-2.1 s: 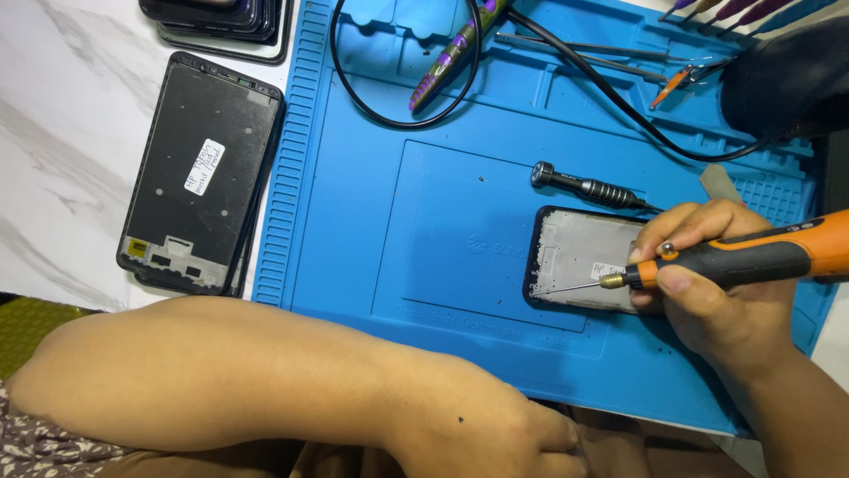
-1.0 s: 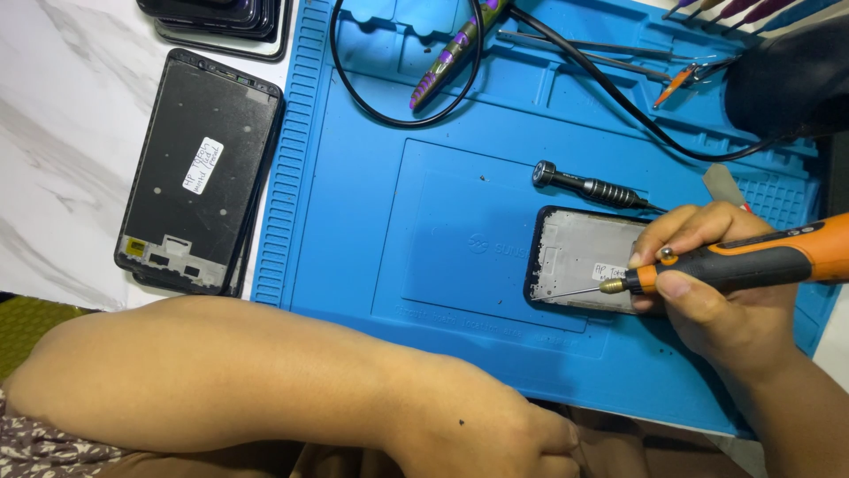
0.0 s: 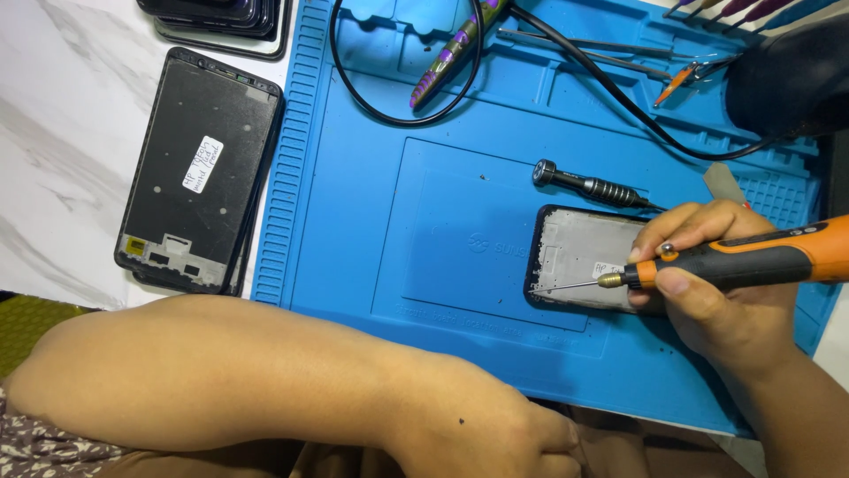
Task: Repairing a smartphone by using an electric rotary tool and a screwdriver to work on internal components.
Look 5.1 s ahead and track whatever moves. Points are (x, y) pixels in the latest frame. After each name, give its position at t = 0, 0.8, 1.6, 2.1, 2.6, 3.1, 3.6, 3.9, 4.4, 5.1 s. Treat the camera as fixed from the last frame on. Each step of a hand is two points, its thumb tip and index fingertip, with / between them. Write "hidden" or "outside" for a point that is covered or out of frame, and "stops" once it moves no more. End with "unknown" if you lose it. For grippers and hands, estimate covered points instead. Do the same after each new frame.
orange and black rotary tool: (777, 258) (779, 258) (784, 265) (781, 267) (779, 264) (779, 262) (781, 262) (774, 266) (780, 261) (805, 255)
left hand: outside/(515, 462) outside/(517, 464) (506, 319)/(590, 227) (505, 288)/(598, 201) (508, 280)/(600, 187) (509, 280)/(599, 183) (518, 248)/(589, 169) (524, 232)/(586, 162) (524, 231)/(586, 160) (525, 225)/(576, 178)
right hand: (663, 275)/(671, 249) (662, 274)/(671, 251) (662, 278)/(677, 257) (658, 281)/(672, 257) (654, 278)/(670, 254) (654, 280)/(670, 255) (657, 280)/(668, 255) (652, 279)/(665, 257) (657, 279)/(669, 254) (681, 267)/(689, 248)

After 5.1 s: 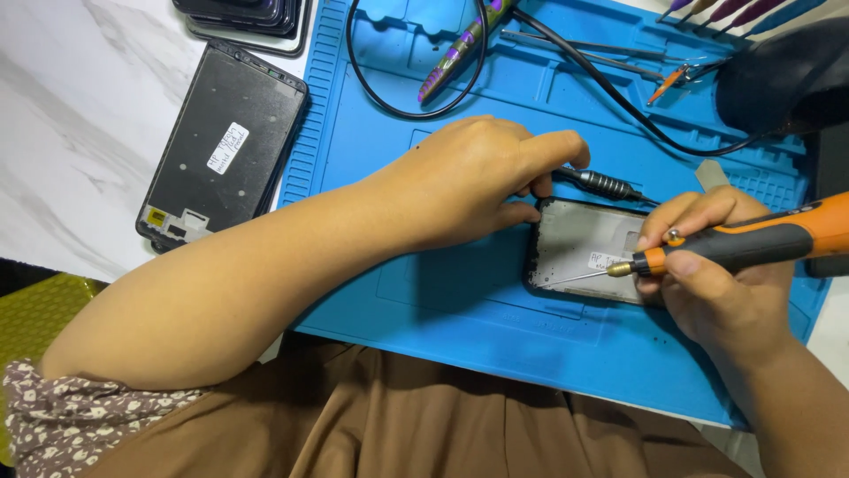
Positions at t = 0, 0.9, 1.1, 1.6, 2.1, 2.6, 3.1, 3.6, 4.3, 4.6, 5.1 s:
orange and black rotary tool: (783, 239) outside outside outside outside outside outside outside outside (761, 457) (757, 434)
phone frame with grey inner plate: (612, 255) (634, 257) (634, 257) (634, 257) (634, 257) (634, 260) (611, 244) (660, 257) (656, 136) stops
left hand: (525, 215)/(572, 169) outside outside (615, 358)/(609, 356) (613, 363)/(614, 359) (576, 277)/(623, 243) (578, 312)/(619, 223) (621, 251)/(663, 274) (645, 170)/(685, 67) (646, 160)/(683, 74) (644, 163)/(688, 74)
right hand: (670, 252)/(678, 236) (847, 257)/(848, 244) outside (804, 397)/outside outside (759, 384)/(829, 344) outside outside (733, 410)/(772, 411) (689, 360)/(709, 355) (690, 338)/(712, 334)

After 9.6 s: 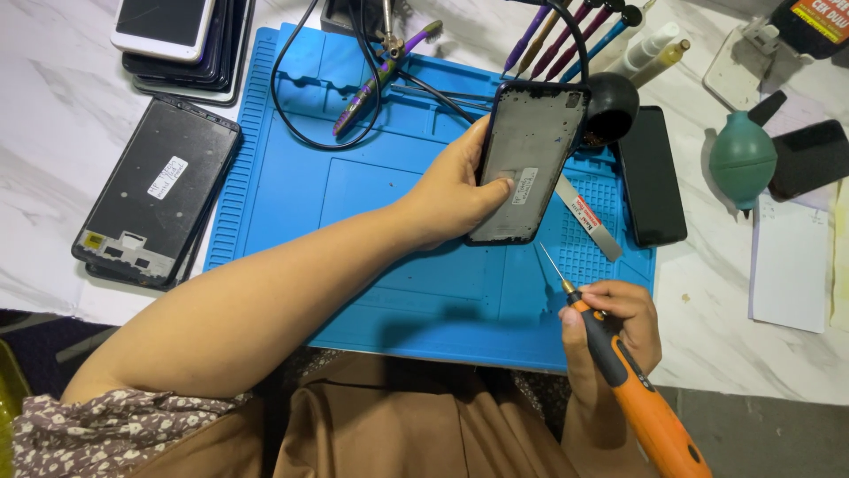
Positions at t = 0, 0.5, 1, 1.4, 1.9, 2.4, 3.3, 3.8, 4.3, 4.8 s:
phone frame with grey inner plate: (528, 165) (528, 165) (528, 165) (529, 165) (530, 165) (530, 164) (529, 165) (530, 165) (531, 165) (507, 208)
left hand: (511, 178)/(525, 118) (512, 180)/(526, 113) (510, 180)/(525, 113) (511, 180)/(527, 115) (512, 180)/(526, 113) (514, 180)/(527, 114) (512, 181)/(526, 114) (512, 180)/(527, 120) (512, 180)/(530, 120) (507, 201)/(523, 135)
right hand: (567, 305)/(583, 305) (562, 305)/(578, 303) (561, 305)/(575, 301) (562, 304)/(577, 301) (562, 304)/(577, 301) (559, 305)/(573, 302) (558, 306)/(573, 304) (556, 310)/(570, 305) (552, 311)/(568, 304) (584, 315)/(623, 315)

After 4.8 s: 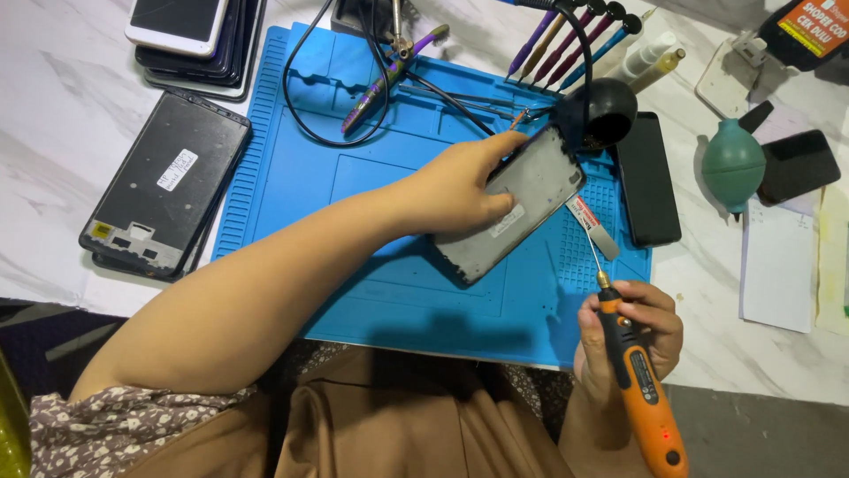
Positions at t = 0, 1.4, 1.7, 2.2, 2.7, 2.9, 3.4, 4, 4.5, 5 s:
orange and black rotary tool: (631, 366) (619, 360) (621, 363) (612, 363) (609, 366) (598, 373) (596, 373) (568, 383) (566, 383) (555, 392)
phone frame with grey inner plate: (509, 206) (493, 235) (493, 235) (494, 236) (494, 238) (494, 237) stops
left hand: (510, 199)/(525, 136) (486, 218)/(533, 181) (484, 218)/(534, 181) (489, 219)/(532, 180) (489, 222)/(533, 179) (489, 221)/(533, 179) (488, 220)/(534, 177) (487, 217)/(531, 177) stops
right hand: (584, 309)/(622, 309) (556, 308)/(572, 308) (557, 308)/(573, 308) (549, 310)/(565, 311) (545, 312)/(562, 313) (531, 329)/(545, 319) (531, 327)/(545, 317) (508, 340)/(523, 329) (505, 339)/(520, 328) (495, 348)/(510, 337)

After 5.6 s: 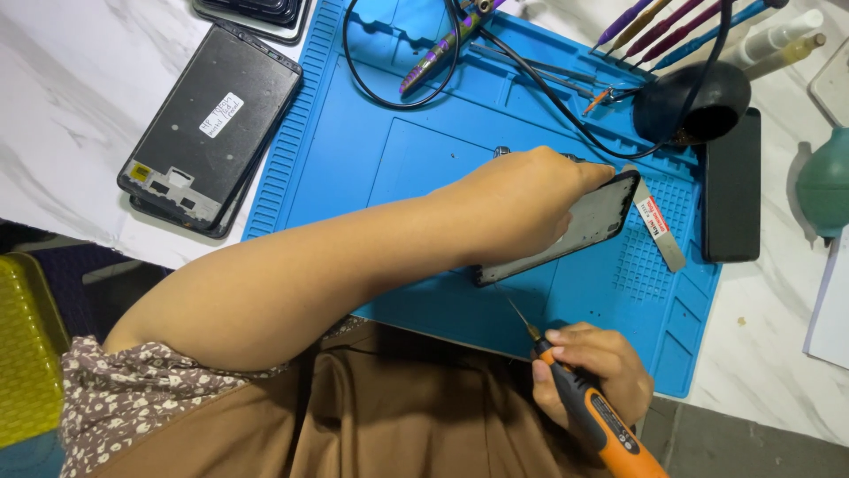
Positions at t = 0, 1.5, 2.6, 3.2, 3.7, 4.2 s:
orange and black rotary tool: (600, 420) (724, 441) (681, 437) (701, 433) (665, 408) (655, 406)
left hand: (554, 210)/(612, 169) (586, 225)/(634, 232) (579, 221)/(625, 227) (577, 220)/(622, 226) stops
right hand: (532, 361)/(554, 353) (660, 360)/(675, 359) (619, 356)/(640, 357) (634, 351)/(653, 355) (595, 335)/(612, 335) (589, 334)/(604, 332)

